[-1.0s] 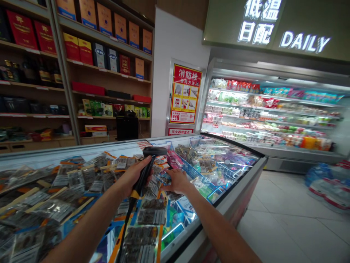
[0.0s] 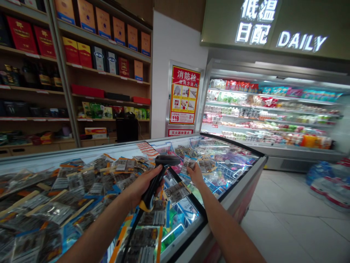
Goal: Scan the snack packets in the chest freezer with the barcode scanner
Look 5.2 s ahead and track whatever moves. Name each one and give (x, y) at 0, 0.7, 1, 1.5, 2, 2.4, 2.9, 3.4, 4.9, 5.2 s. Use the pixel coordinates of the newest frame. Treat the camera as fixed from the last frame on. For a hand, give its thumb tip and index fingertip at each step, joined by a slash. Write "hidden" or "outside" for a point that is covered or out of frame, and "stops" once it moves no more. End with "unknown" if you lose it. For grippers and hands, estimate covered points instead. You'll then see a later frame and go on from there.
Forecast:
black and yellow barcode scanner: (157, 178) (157, 176) (153, 175) (155, 174) (155, 175) (158, 177) (163, 179) (165, 180) (151, 169) (153, 171)
blue-edged clear snack packet: (189, 166) (194, 164) (203, 166) hidden hidden hidden hidden hidden hidden hidden
orange-edged clear snack packet: (178, 192) (178, 192) (178, 192) (175, 191) (188, 161) (192, 161) (196, 161) (196, 162) hidden hidden
orange-edged clear snack packet: hidden hidden hidden hidden (170, 188) (170, 188) (170, 188) (170, 188) (175, 169) (178, 170)
left hand: (163, 166)/(164, 176) (162, 165)/(164, 175) (158, 164)/(159, 176) (159, 164)/(160, 176) (159, 165)/(161, 176) (163, 165)/(165, 176) (169, 168)/(169, 180) (172, 169)/(173, 180) (157, 159)/(158, 169) (159, 161)/(160, 172)
right hand: (187, 167)/(188, 164) (193, 165)/(195, 163) (204, 164)/(206, 165) (179, 198)/(177, 176) (185, 163)/(189, 165) (191, 165)/(194, 167) (193, 164)/(196, 168) (194, 165)/(196, 167) (179, 161)/(178, 161) (179, 166)/(181, 161)

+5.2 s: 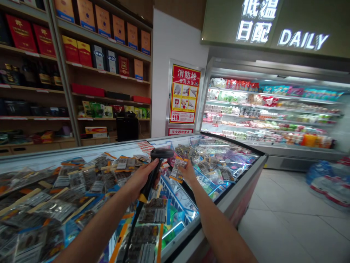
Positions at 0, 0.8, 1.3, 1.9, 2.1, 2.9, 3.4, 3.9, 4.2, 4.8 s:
black and yellow barcode scanner: (154, 169) (159, 175) (151, 168) (146, 163) (148, 164) (156, 171) (159, 176) (160, 178) (161, 178) (151, 171)
orange-edged clear snack packet: (178, 168) (189, 162) (195, 167) hidden hidden hidden hidden hidden hidden hidden
blue-edged clear snack packet: (153, 212) (153, 212) (153, 212) (158, 189) (166, 176) (186, 161) (192, 163) stops
orange-edged clear snack packet: (141, 243) (141, 243) (141, 243) (151, 207) (171, 196) stops
left hand: (159, 159)/(161, 170) (167, 164)/(166, 175) (156, 157)/(159, 167) (150, 150)/(153, 162) (153, 152)/(156, 164) (162, 160)/(162, 171) (168, 165)/(167, 176) (168, 167)/(168, 178) (168, 167)/(168, 177) (156, 162)/(158, 172)
right hand: (179, 165)/(182, 160) (188, 162)/(189, 158) (195, 163)/(198, 157) (152, 222)/(151, 191) (165, 194)/(167, 172) (188, 162)/(187, 161) (194, 163)/(192, 164) (194, 163)/(194, 161) (194, 163)/(194, 160) (196, 163)/(198, 159)

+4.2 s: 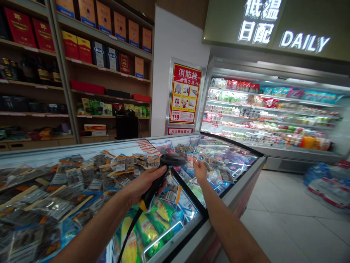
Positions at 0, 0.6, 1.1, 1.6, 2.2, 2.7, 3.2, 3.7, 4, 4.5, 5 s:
black and yellow barcode scanner: (160, 177) (151, 170) (154, 173) (153, 172) (152, 172) (152, 174) (122, 177) (136, 179) (149, 181) (147, 184) (146, 180)
blue-edged clear snack packet: hidden hidden hidden hidden hidden (166, 180) (166, 180) (160, 175) (175, 163) (166, 167) (165, 170)
left hand: (168, 167)/(167, 177) (156, 161)/(157, 171) (160, 164)/(160, 174) (161, 163)/(160, 173) (159, 161)/(159, 173) (161, 164)/(159, 175) (128, 165)/(132, 177) (140, 168)/(144, 179) (154, 170)/(157, 181) (151, 170)/(155, 182) (149, 167)/(153, 180)
right hand: (194, 162)/(194, 160) (196, 162)/(197, 158) (195, 163)/(196, 158) (194, 165)/(194, 159) (201, 163)/(197, 164) unknown

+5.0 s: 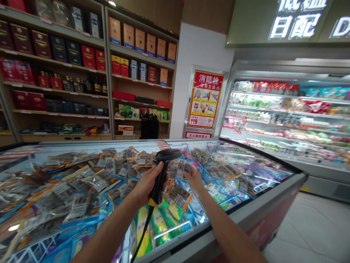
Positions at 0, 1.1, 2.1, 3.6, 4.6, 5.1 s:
black and yellow barcode scanner: (161, 172) (166, 185) (152, 185) (162, 190) (148, 179) (153, 183)
orange-edged clear snack packet: (179, 196) (179, 196) (183, 192) (201, 167) hidden hidden
blue-edged clear snack packet: (178, 169) (201, 163) hidden hidden hidden hidden
orange-edged clear snack packet: hidden hidden hidden (179, 180) (169, 175) (183, 181)
left hand: (164, 162)/(167, 174) (173, 177)/(172, 189) (157, 176)/(158, 187) (167, 178)/(169, 190) (153, 169)/(154, 181) (157, 172)/(159, 185)
right hand: (184, 172)/(183, 167) (201, 170)/(202, 165) (182, 189)/(187, 186) (204, 169)/(206, 167) (176, 175)/(173, 171) (188, 167)/(189, 167)

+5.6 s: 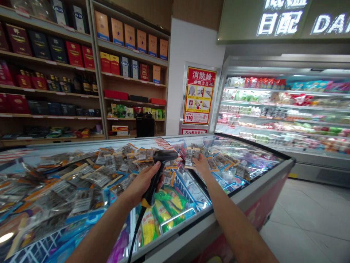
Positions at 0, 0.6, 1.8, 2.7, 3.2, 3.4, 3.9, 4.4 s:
black and yellow barcode scanner: (157, 174) (159, 175) (155, 173) (129, 180) (138, 182) (137, 180) (136, 182) (140, 179)
orange-edged clear snack packet: (191, 157) (191, 157) (201, 158) hidden hidden hidden hidden hidden
orange-edged clear snack packet: hidden hidden hidden (169, 158) hidden hidden hidden (213, 162)
left hand: (162, 162)/(162, 175) (165, 164)/(165, 176) (159, 161)/(160, 173) (137, 166)/(139, 181) (143, 169)/(146, 185) (144, 169)/(146, 184) (141, 168)/(145, 184) (146, 167)/(148, 180)
right hand: (193, 158)/(192, 155) (193, 158)/(193, 155) (201, 160)/(202, 158) (170, 162)/(173, 160) unknown

